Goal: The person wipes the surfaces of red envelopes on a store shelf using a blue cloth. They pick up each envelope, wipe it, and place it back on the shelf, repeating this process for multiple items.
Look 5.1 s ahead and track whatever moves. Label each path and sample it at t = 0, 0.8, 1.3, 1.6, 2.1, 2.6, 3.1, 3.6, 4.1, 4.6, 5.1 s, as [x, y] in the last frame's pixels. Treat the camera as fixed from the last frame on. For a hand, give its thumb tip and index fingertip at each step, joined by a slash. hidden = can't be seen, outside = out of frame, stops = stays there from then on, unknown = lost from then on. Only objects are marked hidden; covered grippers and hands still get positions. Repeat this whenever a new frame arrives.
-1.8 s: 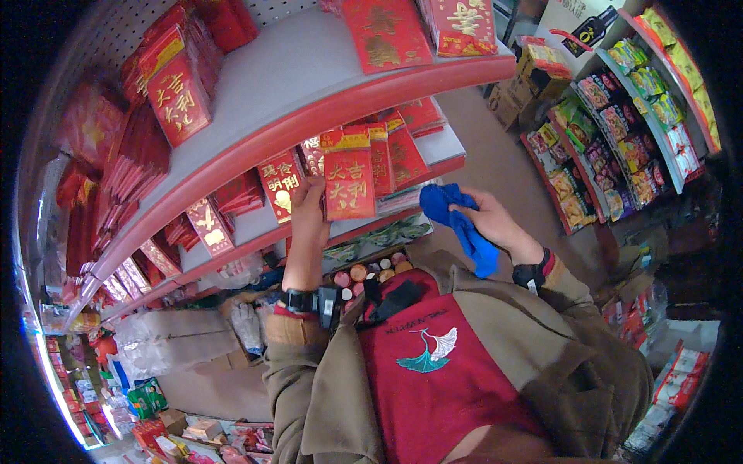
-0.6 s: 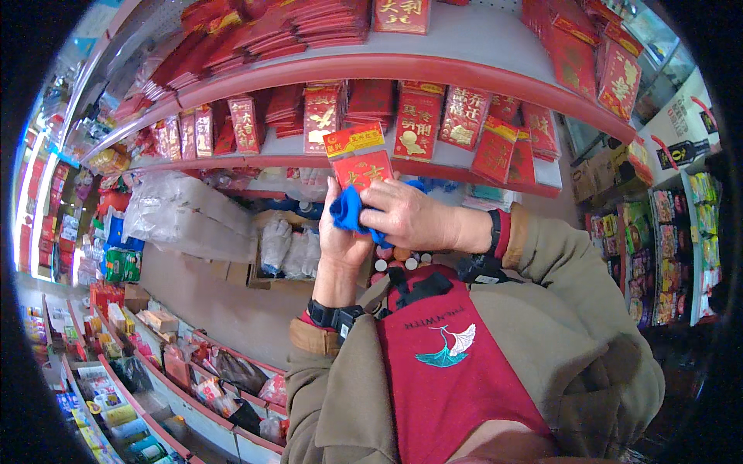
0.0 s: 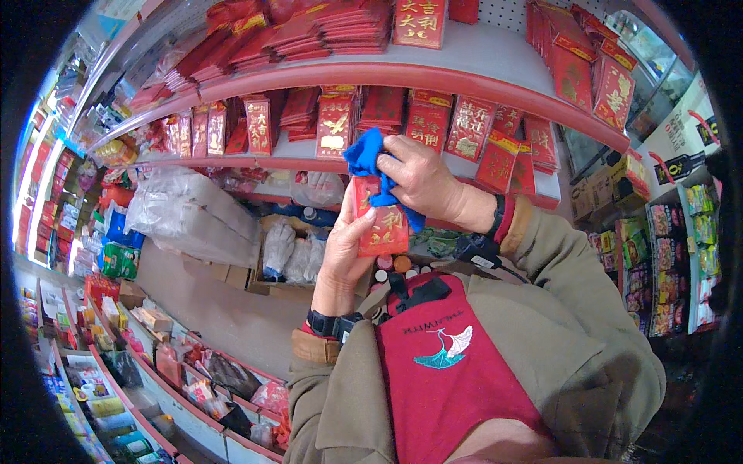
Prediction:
blue cloth: [371, 162] [423, 242] [479, 154] [487, 66] [472, 64] [468, 68] [484, 56] [519, 166] [517, 220] [509, 214] [511, 212]
red envelope pack with gold characters: [380, 213] [354, 187] [423, 59] outside [421, 12] [418, 13] [423, 12] [416, 15] stops
left hand: [370, 209]/[365, 176] [349, 198]/[333, 168] [355, 196]/[353, 168] [328, 222]/[329, 205] [301, 249]/[301, 235] [305, 241]/[307, 229] [307, 244]/[309, 234] [312, 242]/[314, 231] [327, 237]/[330, 227] [329, 247]/[331, 238] [333, 244]/[335, 236]
right hand: [387, 180]/[382, 165] [382, 230]/[390, 224] [442, 106]/[446, 116] [453, 21]/[457, 28] [427, 36]/[455, 30] [428, 41]/[448, 32] [443, 28]/[464, 17] [506, 142]/[492, 122] [503, 185]/[517, 195] [494, 178]/[509, 185] [507, 175]/[512, 182]

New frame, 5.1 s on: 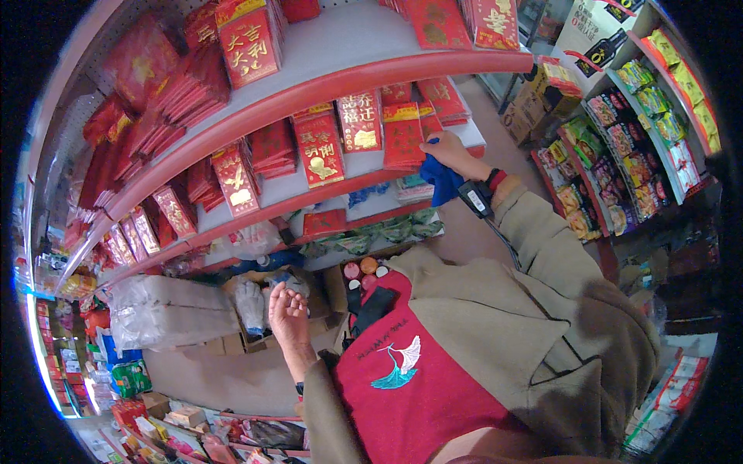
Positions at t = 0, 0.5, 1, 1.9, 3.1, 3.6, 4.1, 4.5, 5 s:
blue cloth: [440, 179] [446, 173] [443, 169] [399, 231] [341, 228] [327, 215] [321, 224] [338, 247] [368, 190]
red envelope pack with gold characters: [403, 137] [406, 133] [410, 121] [325, 215] [331, 222] [353, 244] [316, 222] [301, 213] [316, 230]
left hand: [281, 293]/[281, 284] [287, 290]/[286, 281] [292, 285]/[292, 276] [323, 232]/[324, 217] [337, 238]/[327, 208] [346, 253]/[331, 212] [331, 240]/[309, 201] [314, 234]/[295, 205] [310, 242]/[308, 216]
right hand: [419, 145]/[428, 149] [428, 139]/[435, 142] [430, 133]/[433, 135] [369, 207]/[371, 205] [365, 244]/[335, 231] [350, 226]/[320, 217] [353, 238]/[319, 226] [368, 252]/[340, 252] [367, 191]/[349, 165]

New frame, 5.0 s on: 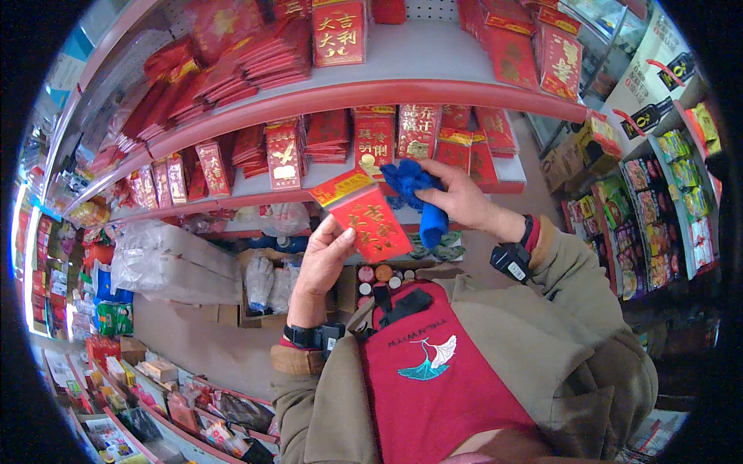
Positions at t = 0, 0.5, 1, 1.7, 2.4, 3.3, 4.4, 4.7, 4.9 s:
blue cloth: [418, 195] [427, 223] [429, 236] [432, 247] [485, 228] [497, 231] [486, 242] [474, 226] [467, 222]
red envelope pack with gold characters: [365, 218] [398, 229] [392, 219] [376, 197] [326, 9] [323, 34] [335, 20] [341, 22] [340, 28]
left hand: [351, 229]/[353, 206] [385, 230]/[385, 210] [377, 224]/[362, 191] [361, 203]/[349, 188] [305, 7]/outside [286, 54]/[281, 40] [336, 62]/[338, 40] [334, 65]/[335, 48] [327, 72]/[326, 52]
right hand: [418, 195]/[406, 167] [406, 209]/[386, 182] [402, 213]/[383, 188] [416, 231]/[395, 219] [491, 221]/[473, 206] [502, 221]/[488, 211] [472, 201]/[467, 211] [466, 180]/[457, 195] [460, 177]/[454, 196]

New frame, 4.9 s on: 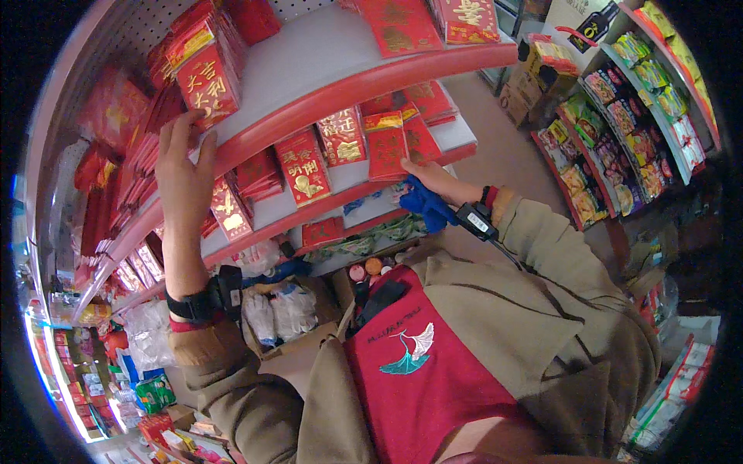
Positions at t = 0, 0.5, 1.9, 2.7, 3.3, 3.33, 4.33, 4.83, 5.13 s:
blue cloth: [426, 204] [420, 203] [414, 205] [329, 226] [339, 203] [340, 206] [393, 201] [406, 222] [429, 209]
red envelope pack with gold characters: [387, 147] [388, 149] [335, 213] [332, 183] [354, 228] [355, 228] [356, 216] [260, 150] [192, 80]
left hand: [209, 134]/[199, 115] [219, 212]/[216, 198] [330, 225]/[333, 211] [349, 240]/[341, 209] [351, 243]/[334, 201] [350, 244]/[334, 201] [352, 232]/[347, 210] [250, 180]/[242, 178] [175, 106]/[176, 100]
right hand: [403, 162]/[405, 181] [405, 166]/[403, 178] [389, 159]/[385, 175] [363, 252]/[325, 238] [364, 226]/[334, 208] [365, 229]/[334, 212] [365, 186]/[342, 180] [395, 210]/[376, 202] [424, 197]/[406, 186]

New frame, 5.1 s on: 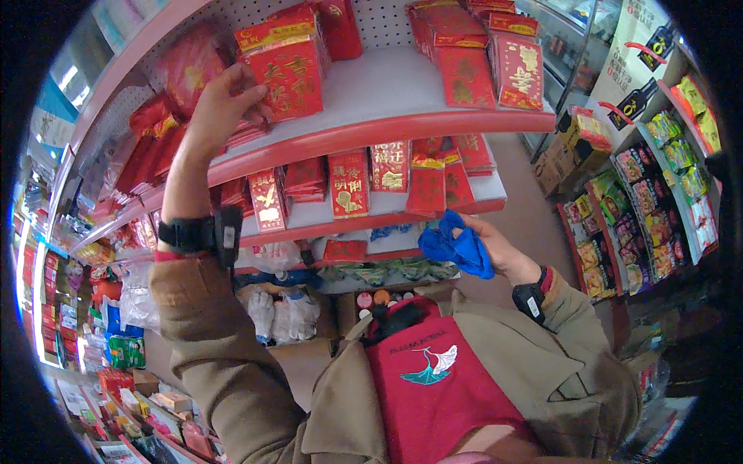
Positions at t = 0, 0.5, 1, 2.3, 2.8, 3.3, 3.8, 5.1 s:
blue cloth: [455, 245] [475, 245] [467, 245] [493, 266] [485, 268] [457, 250] [450, 239] [434, 230]
red envelope pack with gold characters: [283, 73] [285, 76] [292, 86] [292, 71] [293, 80] stops
red envelope pack with gold characters: [426, 187] [426, 187] [426, 187] [426, 187] [426, 187] [429, 184] [430, 186] [394, 244]
left hand: [263, 89]/[264, 84] [264, 92]/[260, 89] [269, 95]/[265, 81] [296, 109]/[287, 88] [331, 189]/[332, 174] [334, 272]/[335, 269] [332, 283]/[335, 280] [385, 263]/[388, 250]
right hand: [454, 233]/[439, 221] [473, 231]/[459, 227] [466, 232]/[450, 222] [493, 239]/[480, 240] [476, 244]/[467, 242] [441, 214]/[445, 226] [445, 209]/[442, 219] [425, 187]/[416, 196]

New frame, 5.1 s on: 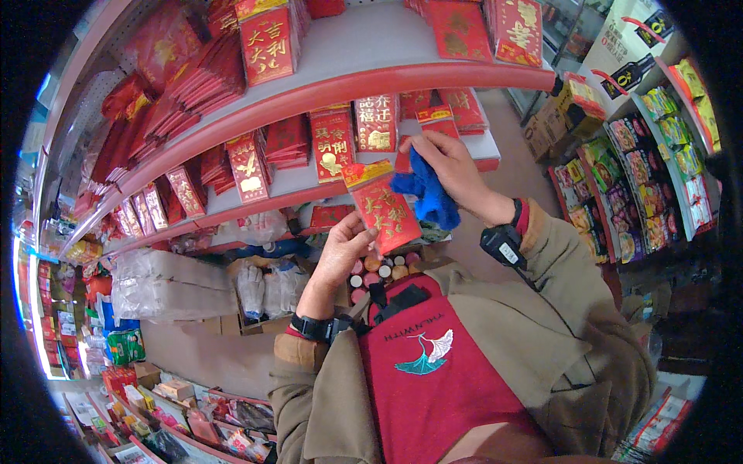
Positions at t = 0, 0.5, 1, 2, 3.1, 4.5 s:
blue cloth: [426, 191] [365, 200] [360, 192] [417, 174] [474, 207] [488, 208]
red envelope pack with gold characters: [383, 208] [371, 192] [381, 211] [359, 199] [254, 40] [255, 36]
left hand: [375, 228]/[378, 214] [373, 222]/[368, 199] [373, 234]/[366, 198] [350, 215]/[350, 193] [240, 56]/[239, 58] [282, 66]/[251, 49]
right hand: [416, 144]/[406, 155] [375, 231]/[355, 200] [378, 221]/[354, 201] [416, 178]/[406, 150] [481, 204]/[463, 184] [495, 204]/[484, 184]

